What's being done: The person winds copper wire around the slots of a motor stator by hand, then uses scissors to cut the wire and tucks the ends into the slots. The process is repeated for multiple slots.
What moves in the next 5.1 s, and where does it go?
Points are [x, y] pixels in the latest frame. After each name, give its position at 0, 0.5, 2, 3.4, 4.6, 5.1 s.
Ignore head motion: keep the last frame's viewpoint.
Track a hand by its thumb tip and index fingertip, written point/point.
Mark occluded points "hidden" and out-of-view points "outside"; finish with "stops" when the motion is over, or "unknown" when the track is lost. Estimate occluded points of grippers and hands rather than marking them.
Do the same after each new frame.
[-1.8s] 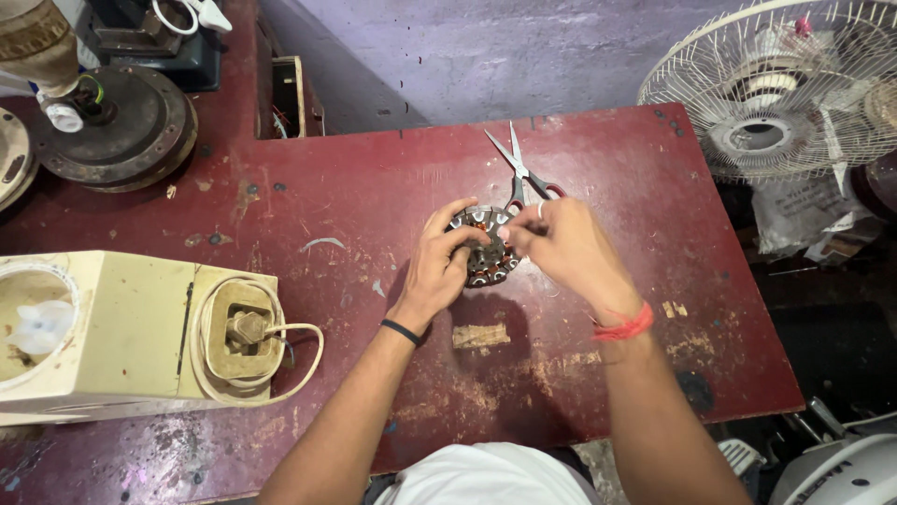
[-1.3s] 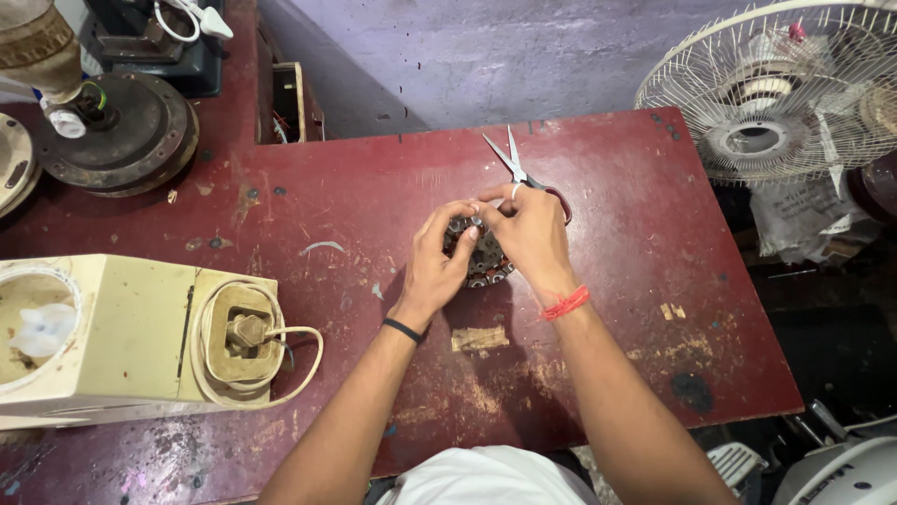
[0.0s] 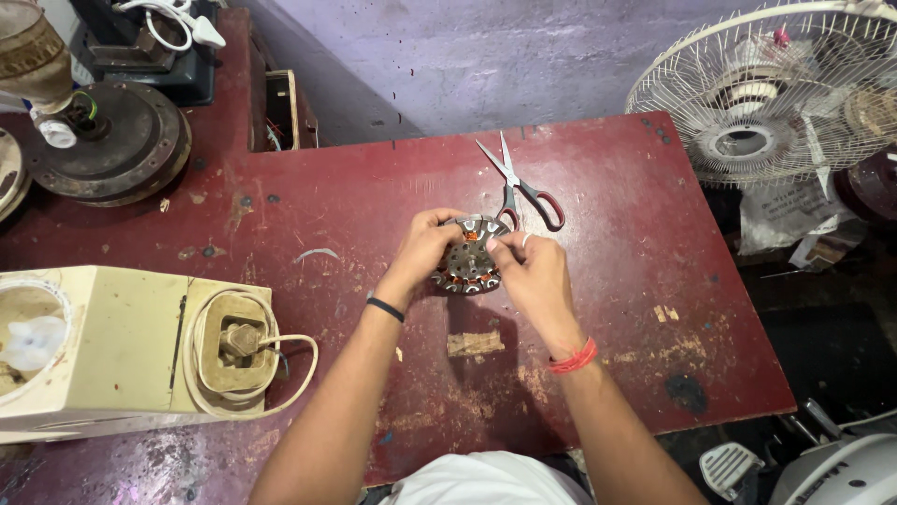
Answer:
thin copper wire strand: [486, 244] [495, 282] [466, 285] [479, 285] [488, 240] [482, 237]
left hand: [458, 235]/[472, 224] [450, 235]/[458, 222] [468, 241]/[466, 218] [456, 268]/[478, 251] [473, 240]/[460, 217] [464, 237]/[459, 217]
right hand: [494, 244]/[493, 247] [502, 283]/[501, 287] [481, 244]/[491, 195] [490, 287]/[486, 285] [494, 238]/[497, 231] [488, 236]/[491, 226]

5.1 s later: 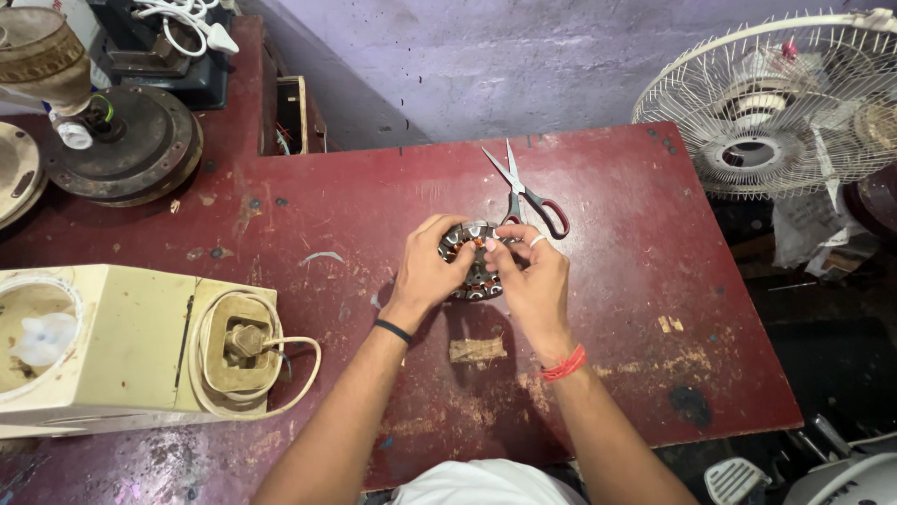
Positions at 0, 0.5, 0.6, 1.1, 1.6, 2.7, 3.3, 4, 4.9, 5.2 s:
thin copper wire strand: [486, 244] [485, 261] [485, 272] [483, 305] [470, 361] [470, 248] [468, 271] [507, 279] [468, 227] [472, 225]
left hand: [468, 244]/[464, 223] [466, 248]/[468, 232] [466, 249]/[468, 232] [477, 252]/[469, 225] [470, 253]/[464, 224] [430, 261]/[440, 248] [434, 282]/[431, 226] [473, 273]/[478, 265] [462, 237]/[464, 215] [462, 236]/[464, 219]
right hand: [492, 243]/[495, 233] [492, 264]/[490, 264] [493, 275]/[490, 276] [490, 307]/[491, 314] [479, 367]/[478, 359] [473, 244]/[494, 213] [474, 272]/[484, 279] [511, 284]/[505, 289] [474, 224]/[474, 229] [477, 223]/[476, 222]

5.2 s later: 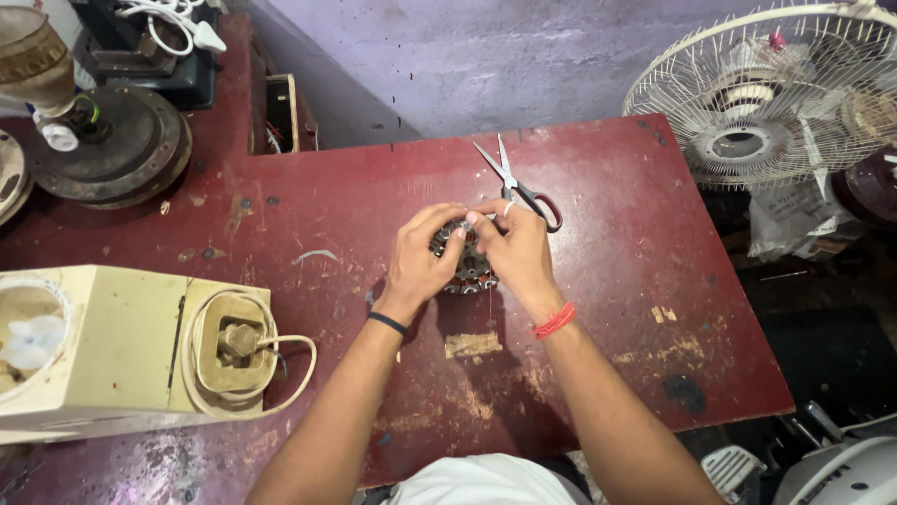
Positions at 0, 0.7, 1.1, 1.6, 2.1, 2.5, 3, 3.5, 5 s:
thin copper wire strand: [468, 219] [477, 247] [482, 233] [483, 233] [484, 275] [477, 326] [467, 258] [478, 265] hidden
left hand: [459, 230]/[460, 213] [458, 225]/[461, 212] [456, 228]/[472, 216] [456, 236]/[474, 221] [458, 239]/[464, 225] [458, 236]/[461, 214] [454, 250]/[458, 229] [464, 251]/[461, 227] [419, 207]/[423, 227]
right hand: [473, 216]/[472, 215] [481, 244]/[481, 243] [484, 234]/[482, 237] [487, 231]/[487, 236] [490, 275]/[488, 282] [481, 328]/[484, 328] [469, 249]/[473, 224] [479, 250]/[482, 228] [506, 198]/[509, 178]

